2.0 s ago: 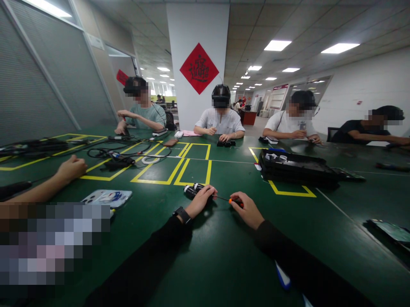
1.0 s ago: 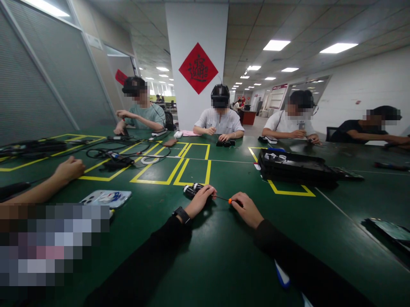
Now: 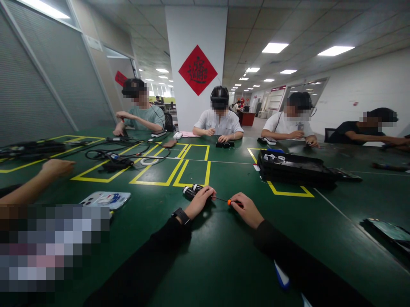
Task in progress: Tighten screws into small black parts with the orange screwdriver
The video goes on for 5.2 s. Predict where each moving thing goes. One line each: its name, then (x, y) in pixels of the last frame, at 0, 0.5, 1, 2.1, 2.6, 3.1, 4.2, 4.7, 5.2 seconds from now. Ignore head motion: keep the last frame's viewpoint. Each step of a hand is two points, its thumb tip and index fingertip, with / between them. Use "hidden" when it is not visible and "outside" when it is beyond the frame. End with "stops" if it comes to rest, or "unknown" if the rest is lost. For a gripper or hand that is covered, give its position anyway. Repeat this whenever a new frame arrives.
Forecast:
small black plastic part: (209, 199) (209, 199) (209, 198) (207, 193) hidden hidden (204, 195) (217, 194) (225, 194)
left hand: (213, 189)/(216, 194) (213, 189)/(216, 194) (213, 189)/(217, 194) (214, 192)/(214, 192) (219, 204)/(222, 202) (222, 208)/(221, 203) (204, 185)/(207, 180) (218, 195)/(214, 178) (224, 197)/(227, 183)
right hand: (233, 202)/(231, 204) (233, 204)/(230, 201) (234, 205)/(231, 201) (234, 204)/(231, 201) (234, 205)/(233, 202) (230, 208)/(229, 201) (235, 202)/(233, 199) (224, 205)/(225, 196) (227, 202)/(228, 188)

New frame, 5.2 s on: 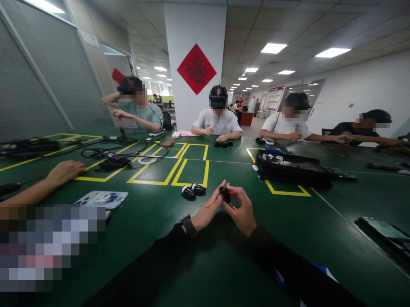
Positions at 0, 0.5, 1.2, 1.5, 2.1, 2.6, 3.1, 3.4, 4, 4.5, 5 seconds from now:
small black plastic part: (224, 194) (232, 190) (321, 202) (314, 202) (322, 199) (324, 200) (328, 201) (328, 201) (328, 201) (328, 201) (321, 197)
left hand: (223, 196)/(226, 182) (219, 196)/(220, 188) (215, 205)/(214, 204) (214, 202)/(213, 204) (213, 202)/(212, 205) (214, 203)/(213, 206) (214, 208)/(214, 205) (217, 209)/(215, 206) (221, 202)/(222, 206) (230, 219)/(228, 219) (230, 223)/(228, 222)
right hand: (226, 201)/(227, 188) (235, 196)/(233, 183) (314, 203)/(321, 196) (319, 201)/(318, 198) (320, 200)/(325, 196) unknown

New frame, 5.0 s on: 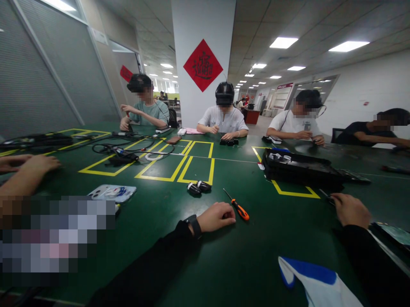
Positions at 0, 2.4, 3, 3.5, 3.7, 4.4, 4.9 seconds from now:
orange and black screwdriver: (239, 208) (239, 208) (236, 205) (246, 196) (242, 196) (245, 195) (246, 196)
small black plastic part: (332, 200) (344, 204) stops
small black part with white markings: (194, 190) (195, 189) (212, 196) (223, 206) (227, 209) (231, 206) (229, 198)
left hand: (236, 221)/(234, 220) (201, 193)/(189, 185) (217, 207)/(218, 188) (228, 220)/(230, 196) (232, 224)/(234, 199) (232, 221)/(235, 195) (226, 197)/(227, 194)
right hand: (335, 198)/(332, 195) (353, 201)/(363, 197) (239, 206)/(248, 208) (239, 201)/(240, 205) (233, 203)/(237, 203) (237, 201)/(241, 202) (234, 204)/(241, 202)

